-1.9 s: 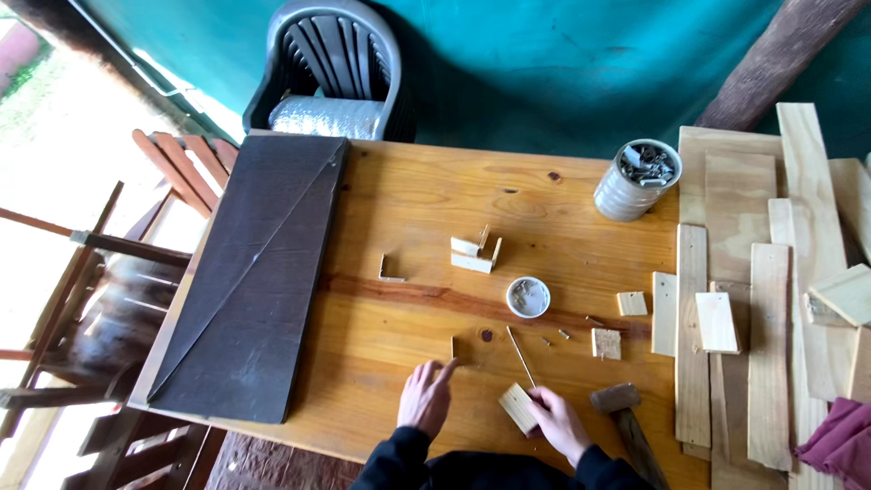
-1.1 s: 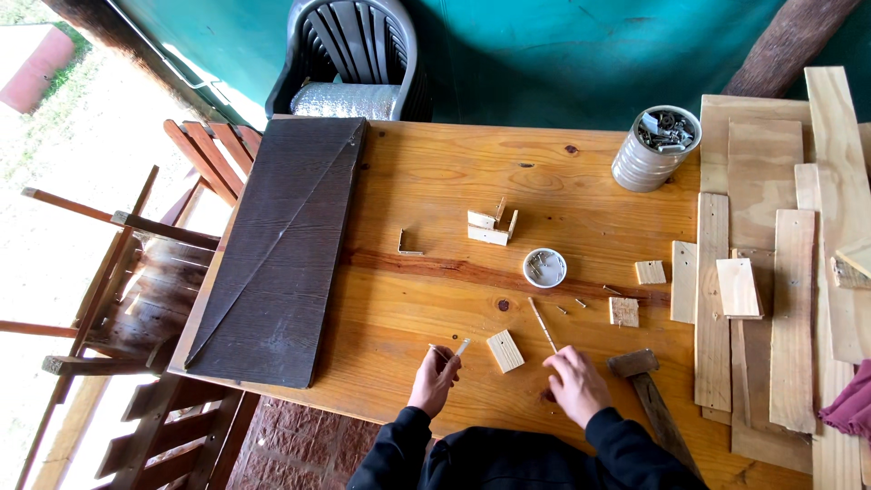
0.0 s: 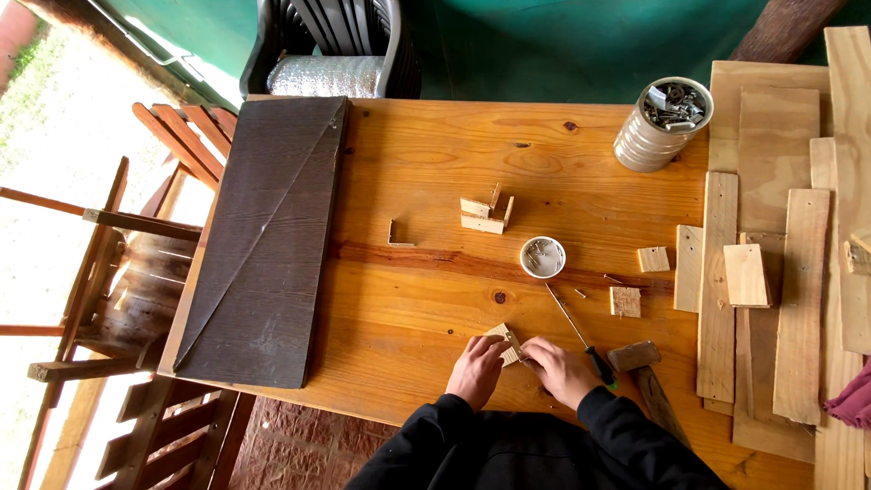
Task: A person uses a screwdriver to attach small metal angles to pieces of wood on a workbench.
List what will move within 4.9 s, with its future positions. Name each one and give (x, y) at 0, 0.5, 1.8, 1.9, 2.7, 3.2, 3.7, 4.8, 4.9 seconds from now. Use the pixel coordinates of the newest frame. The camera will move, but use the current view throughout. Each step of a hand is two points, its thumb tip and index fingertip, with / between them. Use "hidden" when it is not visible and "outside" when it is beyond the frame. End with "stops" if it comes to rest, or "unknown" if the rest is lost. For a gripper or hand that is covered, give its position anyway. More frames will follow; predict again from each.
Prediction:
rectangular grained wood block: (504, 344) (500, 346) (508, 359) (509, 358) (502, 362) (503, 370) (494, 373) (488, 356) (489, 356)
small square wood block with a hole: (653, 259) (653, 259) (653, 259) (653, 259) (632, 276) (531, 375) (514, 370) stops
left hand: (499, 358)/(512, 344) (495, 366)/(511, 347) (491, 366)/(519, 353) (492, 364)/(518, 354) (490, 365)/(514, 356) (488, 367)/(513, 354) (493, 364)/(512, 357) (503, 378)/(508, 346) (502, 378)/(508, 350)
right hand: (532, 365)/(520, 353) (526, 365)/(519, 357) (657, 283)/(650, 280) (625, 282)/(653, 291) (620, 291)/(636, 261) (514, 391)/(527, 363) (522, 375)/(518, 360) stops

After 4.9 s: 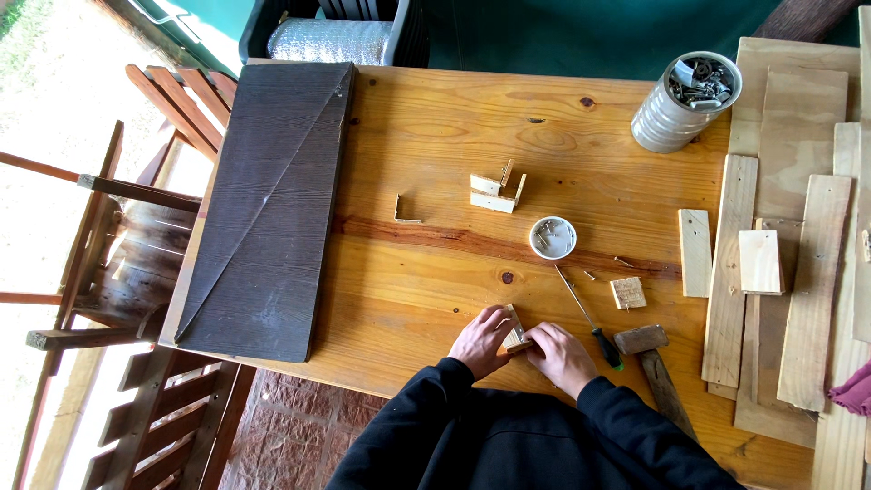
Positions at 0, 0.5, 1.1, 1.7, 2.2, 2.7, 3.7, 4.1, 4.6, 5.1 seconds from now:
small square wood block with a hole: (519, 348) (521, 346) (532, 349) (667, 294) stops
left hand: (509, 354)/(516, 326) (505, 356)/(517, 328) (498, 332)/(515, 329) (508, 347)/(518, 327) (498, 342)/(515, 327) (494, 324)/(502, 318) (504, 330)/(503, 321) (504, 331)/(504, 321) (505, 326)/(505, 308) (508, 320)/(511, 316)
right hand: (526, 350)/(525, 338) (524, 349)/(522, 339) (540, 354)/(542, 344) (679, 311)/(678, 289) (521, 318)/(520, 317) (518, 320)/(516, 317) (523, 325)/(527, 324) (523, 328)/(528, 327) (521, 336)/(534, 320) (521, 331)/(540, 316)

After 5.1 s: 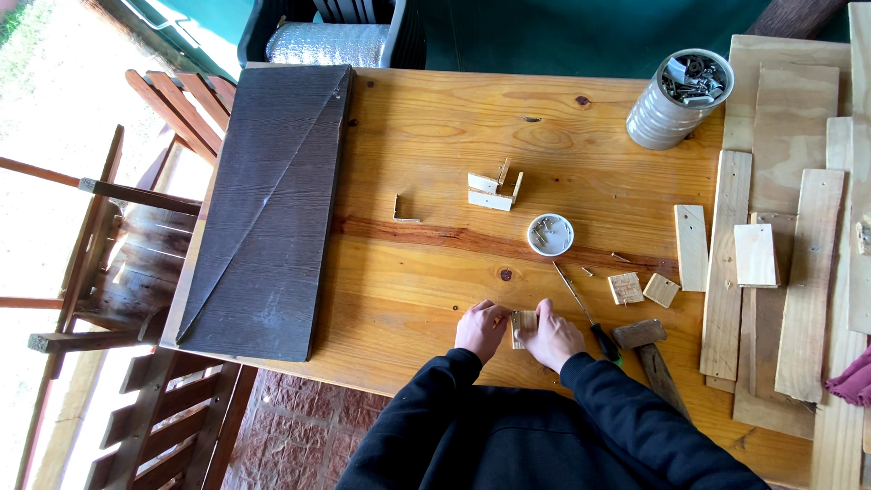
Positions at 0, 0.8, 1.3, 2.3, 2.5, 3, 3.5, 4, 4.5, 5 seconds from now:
left hand: (507, 320)/(509, 315) (515, 337)/(517, 319) (516, 336)/(515, 319) (516, 338)/(513, 314) (514, 338)/(515, 314) (514, 327)/(511, 319) (517, 324)/(513, 321) stops
right hand: (520, 331)/(538, 316) (519, 327)/(536, 311) (554, 232)/(551, 231) (517, 319)/(516, 314) (516, 320)/(516, 315) (513, 321)/(516, 320) (520, 339)/(518, 303) (516, 343)/(516, 307) (515, 341)/(516, 306) (590, 319)/(599, 308)

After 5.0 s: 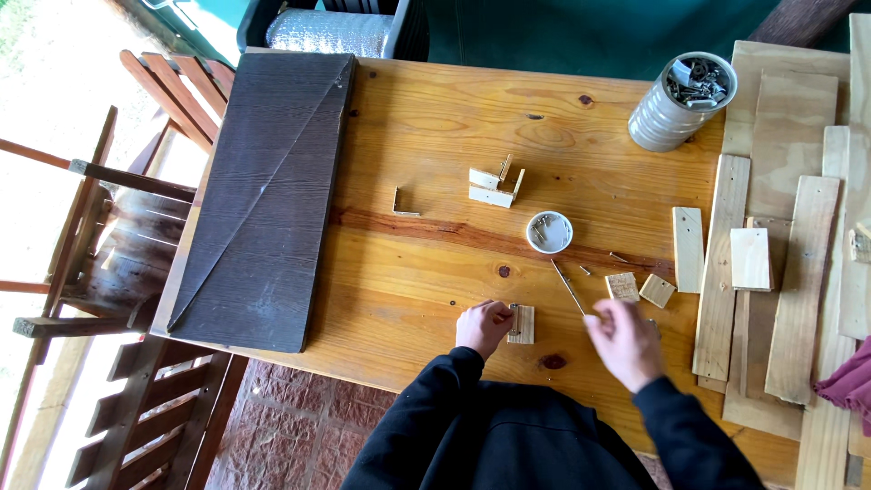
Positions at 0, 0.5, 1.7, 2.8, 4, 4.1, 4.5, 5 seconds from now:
heavy hammer with wooden handle: (650, 362) (656, 360) (553, 349) (561, 353) (658, 364) stops
right hand: (586, 318)/(596, 307) (636, 364)/(663, 353) (535, 356)/(554, 352) (545, 357)/(562, 358) (648, 366)/(673, 351) (640, 351)/(649, 341) (517, 312)/(520, 312) (516, 315)/(519, 314)

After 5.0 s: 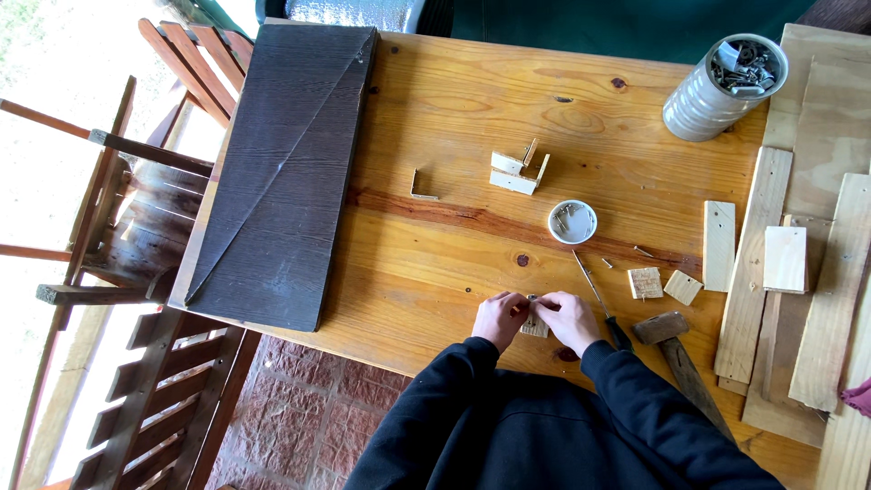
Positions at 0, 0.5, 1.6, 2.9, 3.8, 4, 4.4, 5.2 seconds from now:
screwdriver with black and green handle: (604, 308) (604, 308) (604, 308) (604, 308) (604, 308) (608, 312) (624, 335) (576, 316)
heavy hammer with wooden handle: (682, 367) (682, 367) (587, 350) (608, 348) (672, 467) stops
right hand: (532, 304)/(535, 304) (586, 296)/(582, 302) (575, 357)/(589, 350) (590, 356)/(598, 347) (634, 337)/(650, 328) (610, 329)/(612, 312) (635, 343)/(630, 327) (598, 318)/(604, 326)

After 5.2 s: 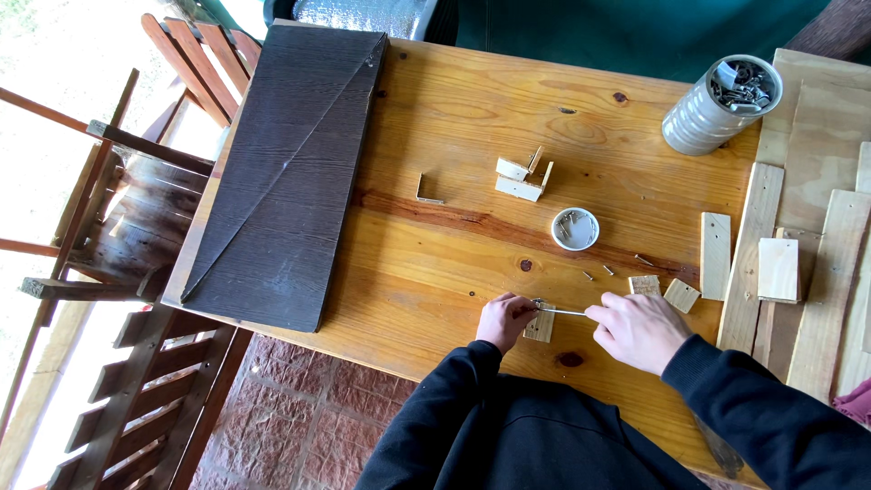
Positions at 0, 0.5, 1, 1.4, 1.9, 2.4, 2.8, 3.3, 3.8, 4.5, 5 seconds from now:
screwdriver with black and green handle: (592, 314) (562, 304) (562, 308) (559, 307) (559, 309) (551, 312) (550, 300) (553, 303) (633, 275) (610, 319) (585, 285)
left hand: (537, 315)/(537, 307) (536, 314)/(536, 307) (535, 314)/(536, 308) (535, 314)/(537, 307) (535, 317)/(528, 309) (534, 318)/(535, 297) (534, 319)/(535, 297) (533, 318)/(534, 296) (535, 323)/(526, 295) (500, 319)/(505, 324) (526, 314)/(526, 311)
right hand: (603, 322)/(609, 329) (577, 308)/(567, 304) (579, 311)/(573, 306) (575, 311)/(569, 308) (576, 305)/(572, 308) (567, 313)/(564, 318) (566, 299)/(559, 298) (564, 299)/(566, 305) (636, 280)/(654, 271) (613, 327)/(628, 318) (554, 315)/(580, 323)

